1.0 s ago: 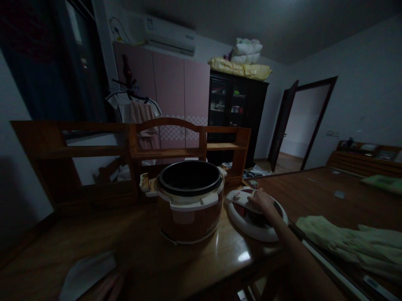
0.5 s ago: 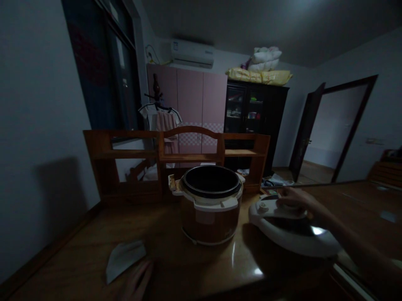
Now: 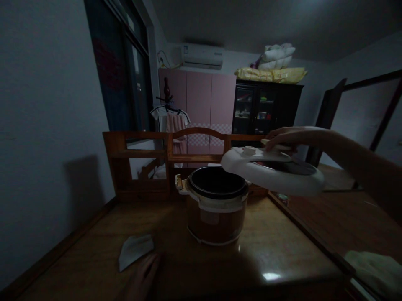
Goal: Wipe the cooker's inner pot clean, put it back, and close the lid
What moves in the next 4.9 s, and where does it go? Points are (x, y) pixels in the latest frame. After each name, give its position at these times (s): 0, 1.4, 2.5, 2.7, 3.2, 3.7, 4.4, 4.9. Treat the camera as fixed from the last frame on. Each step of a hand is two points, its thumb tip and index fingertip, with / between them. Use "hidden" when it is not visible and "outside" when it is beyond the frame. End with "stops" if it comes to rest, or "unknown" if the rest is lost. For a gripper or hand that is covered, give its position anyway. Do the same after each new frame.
white and maroon cooker lid: (271, 169) (216, 181) stops
left hand: (151, 272)/(158, 260) (158, 260)/(161, 255) (159, 257)/(161, 255) (158, 258)/(160, 255) (159, 258)/(156, 258) (199, 157)/(200, 164) (196, 187)/(192, 165) (201, 196)/(196, 167)
right hand: (265, 146)/(266, 144) (214, 169)/(215, 163) (216, 168)/(212, 161) (215, 167)/(213, 162) (229, 158)/(228, 153) (262, 154)/(251, 156) (238, 172)/(234, 164) (249, 186)/(240, 162)

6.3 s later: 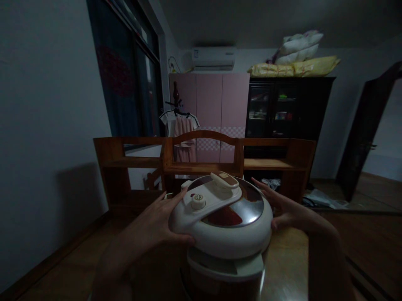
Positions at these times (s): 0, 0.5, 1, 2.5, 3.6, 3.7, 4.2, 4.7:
left hand: (194, 239)/(190, 189) (197, 243)/(188, 191) (197, 243)/(186, 194) (194, 238)/(190, 193) (185, 232)/(188, 191) (184, 235)/(187, 192) (233, 199)/(243, 170) (245, 193)/(236, 187)
right hand: (274, 226)/(254, 181) (274, 223)/(256, 180) (272, 222)/(256, 181) (273, 220)/(255, 181) (274, 235)/(257, 183) (272, 235)/(257, 182) (330, 188)/(317, 170) (381, 197)/(343, 186)

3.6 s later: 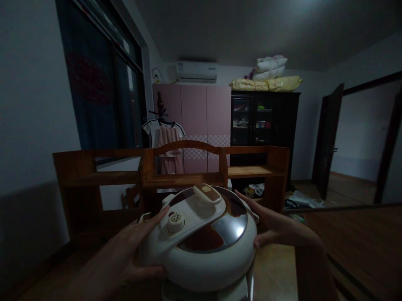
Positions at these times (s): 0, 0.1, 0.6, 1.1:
white and maroon cooker lid: (200, 233) (199, 233) (208, 231) (208, 231)
left hand: (163, 261)/(168, 209) (162, 265)/(166, 210) (214, 215)/(225, 182) (227, 206)/(219, 200)
right hand: (258, 250)/(240, 194) (256, 250)/(240, 193) (302, 195)/(291, 177) (343, 201)/(313, 191)

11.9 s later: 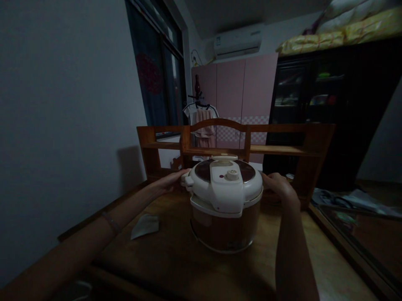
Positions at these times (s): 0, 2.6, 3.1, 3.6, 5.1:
white and maroon cooker lid: (225, 181) (276, 188) stops
maroon electric pressure cooker body: (224, 222) (269, 238) stops
white paper wipe: (145, 225) (145, 225) (143, 223) (166, 223) outside
left hand: (191, 170)/(191, 177) (220, 174)/(230, 184) (154, 239)/(158, 236) (164, 236)/(169, 229) outside

